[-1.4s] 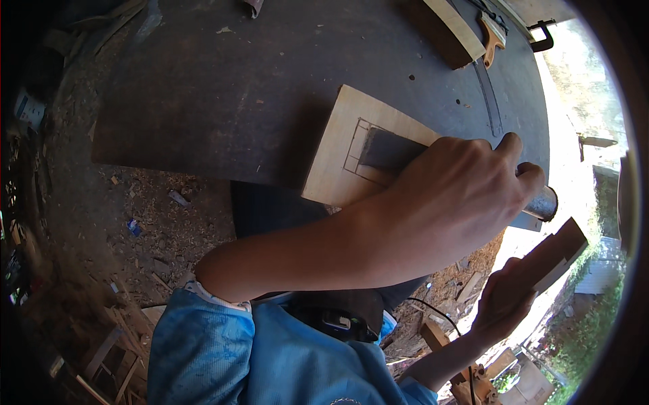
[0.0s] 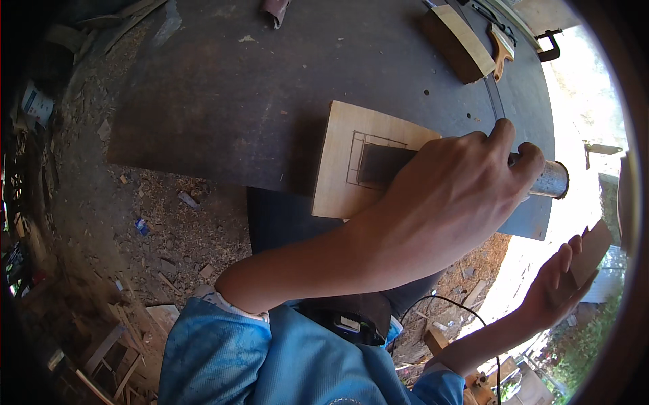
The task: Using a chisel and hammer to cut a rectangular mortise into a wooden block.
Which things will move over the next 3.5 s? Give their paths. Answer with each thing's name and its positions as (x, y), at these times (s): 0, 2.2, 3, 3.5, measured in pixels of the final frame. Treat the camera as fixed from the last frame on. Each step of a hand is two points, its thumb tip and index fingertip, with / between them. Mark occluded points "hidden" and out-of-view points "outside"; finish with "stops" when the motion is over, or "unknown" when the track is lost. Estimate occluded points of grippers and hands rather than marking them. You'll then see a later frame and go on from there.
wide metal chisel: (461, 172) (452, 192) (484, 181) (488, 200)
dark wooden striking stick: (585, 258) hidden (519, 283) (522, 290)
light wooden block with marked mortise: (373, 162) (352, 156) (392, 142) (399, 145)
left hand: (503, 186)/(511, 157) (483, 229)/(481, 175) (511, 235)/(514, 186) (512, 256)/(519, 208)
right hand: (594, 270)/(589, 236) (556, 342)/(588, 342) (510, 304)/(512, 273) (510, 311)/(512, 280)

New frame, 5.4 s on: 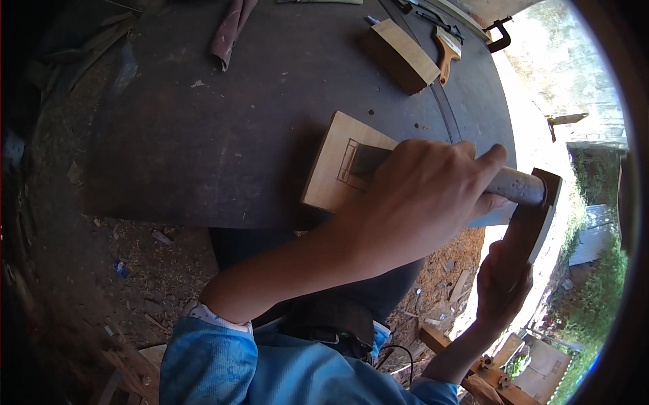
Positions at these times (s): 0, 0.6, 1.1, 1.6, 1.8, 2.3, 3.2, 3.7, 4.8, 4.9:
wide metal chisel: (451, 175) (451, 167) (436, 153) (405, 137) (400, 128) (395, 132) (456, 176) stops
dark wooden striking stick: (527, 231) (562, 245) (550, 216) (508, 193) (534, 204) (514, 226) (511, 260) (514, 258) (559, 257) (558, 257)
light wooden block with marked mortise: (357, 166) (357, 166) (343, 159) (318, 161) (318, 159) (312, 147) (347, 137) stops
left hand: (497, 210)/(484, 169) (497, 196)/(478, 162) (485, 173)/(465, 126) (464, 152)/(428, 114) (457, 131)/(420, 100) (430, 151)/(413, 118) (496, 225)/(491, 170) (496, 217)/(490, 169) (484, 201)/(481, 169) (485, 202)/(481, 173)
right hand: (527, 261)/(525, 249) (573, 256)/(564, 226) (560, 241)/(549, 213) (531, 220)/(500, 209) (546, 213)/(525, 195) (524, 241)/(494, 248) (529, 267)/(511, 236) (528, 266)/(509, 236) (560, 278)/(557, 245) (562, 280)/(556, 244)

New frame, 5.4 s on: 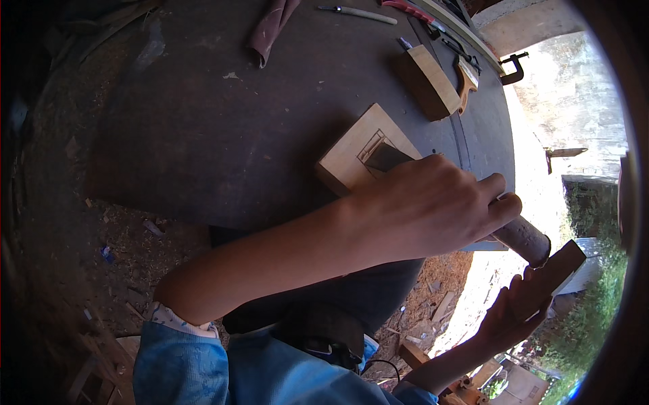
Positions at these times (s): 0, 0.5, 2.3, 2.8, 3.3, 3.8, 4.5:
wide metal chisel: (460, 200) (455, 194) (438, 168) (422, 154) (428, 146) (406, 129) (422, 161)
dark wooden striking stick: (547, 279) (528, 257) (540, 257) (501, 231) (541, 244) (489, 208) (494, 232)
light wooden block with marked mortise: (370, 155) (370, 155) (370, 155) (370, 155) (370, 155) (307, 125) (329, 138)
left hand: (489, 228)/(487, 201) (478, 217)/(485, 188) (468, 205)/(456, 157) (466, 193)/(448, 141) (464, 180)/(454, 128) (456, 159)/(433, 113) (421, 169)/(422, 148)
right hand: (549, 303)/(544, 271) (533, 288)/(537, 265) (538, 264)/(527, 239) (512, 235)/(495, 216) (555, 233)/(548, 212) (505, 205)/(480, 198) (508, 234)/(486, 216)

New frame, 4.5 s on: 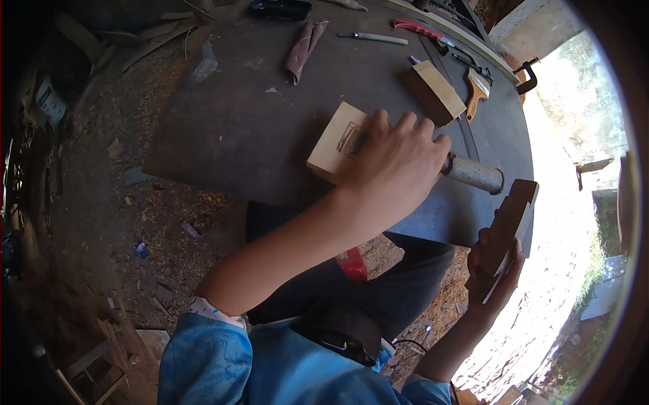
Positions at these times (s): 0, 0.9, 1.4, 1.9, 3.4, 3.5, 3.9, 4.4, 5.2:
wide metal chisel: (431, 162) (457, 185) (451, 181) (451, 180) (438, 164) (444, 163) (436, 158) (430, 151) (426, 147)
dark wooden striking stick: (507, 233) (548, 252) (544, 242) (543, 237) (518, 240) (560, 243) (543, 237) (534, 205) (542, 212)
left hand: (431, 170)/(430, 151) (462, 188)/(464, 172) (455, 191)/(455, 164) (476, 216)/(468, 176) (474, 192)/(462, 159) (474, 191)/(460, 157) (467, 180)/(450, 148) (456, 169)/(439, 137) (452, 164)/(432, 134)
right hand: (520, 232)/(500, 218) (555, 267)/(550, 242) (541, 263)/(548, 242) (496, 254)/(555, 236) (538, 252)/(520, 221) (563, 253)/(554, 222) (536, 228)/(542, 212) (540, 221)/(523, 195) (552, 207)/(534, 182)

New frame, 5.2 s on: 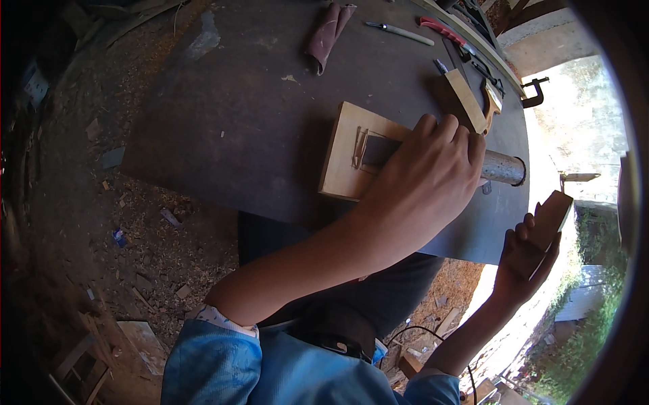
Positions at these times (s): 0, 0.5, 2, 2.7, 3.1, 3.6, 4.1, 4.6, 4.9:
wide metal chisel: (446, 160) (439, 156) (436, 160) (431, 158) (435, 157) (429, 152) (430, 149) (418, 137) (442, 175)
dark wooden striking stick: (540, 231) (527, 222) (518, 208) (533, 213) (533, 211) (521, 201) (532, 198) (521, 194) (567, 255)
light wooden block with marked mortise: (367, 152) (367, 152) (367, 152) (367, 152) (367, 152) (367, 152) (367, 152) (338, 154) (352, 163)
left hand: (470, 181)/(455, 148) (467, 172)/(450, 149) (456, 172)/(449, 158) (447, 165)/(441, 153) (450, 163)/(442, 151) (443, 159)/(434, 150) (446, 157)/(437, 145) (458, 148)/(433, 124) (470, 191)/(456, 161)
right hand: (551, 228)/(536, 201) (543, 225)/(523, 196) (540, 218)/(523, 192) (540, 216)/(525, 187) (538, 208)/(517, 184) (526, 205)/(508, 181) (539, 197)/(521, 170) (524, 208)/(502, 192) (570, 260)/(566, 238)

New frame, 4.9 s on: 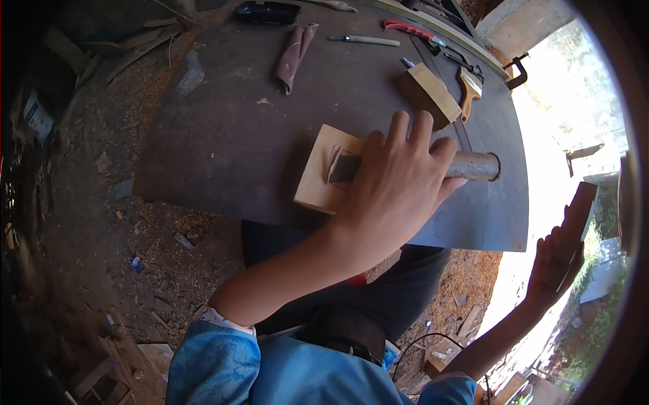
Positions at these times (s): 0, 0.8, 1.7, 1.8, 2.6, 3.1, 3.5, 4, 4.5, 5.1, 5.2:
wide metal chisel: (418, 167) (454, 219) (443, 230) (443, 230) (441, 229) (439, 224) (433, 217) (432, 211) (439, 217) stops
dark wooden striking stick: (572, 229) (535, 269) (510, 287) (511, 288) (490, 305) (493, 298) (495, 292) (501, 285) (494, 286) (513, 297) (513, 297)
light wooden block with marked mortise: (338, 170) (385, 194) (374, 183) stops
left hand: (449, 178)/(429, 151) (477, 248)/(480, 215) (468, 260)/(454, 237) (467, 260)/(454, 237) (466, 260)/(450, 238) (462, 255)/(448, 230) (459, 250)/(444, 224) (457, 236)/(444, 215) (470, 255)/(456, 224) stops
right hand: (575, 233)/(568, 212) (525, 275)/(521, 274) (505, 294)/(491, 288) (507, 299)/(493, 288) (501, 320)/(494, 290) (506, 310)/(501, 285) (497, 303)/(488, 277) (505, 289)/(498, 268) (495, 292)/(483, 280) (513, 316)/(513, 282) (514, 319)/(514, 283)

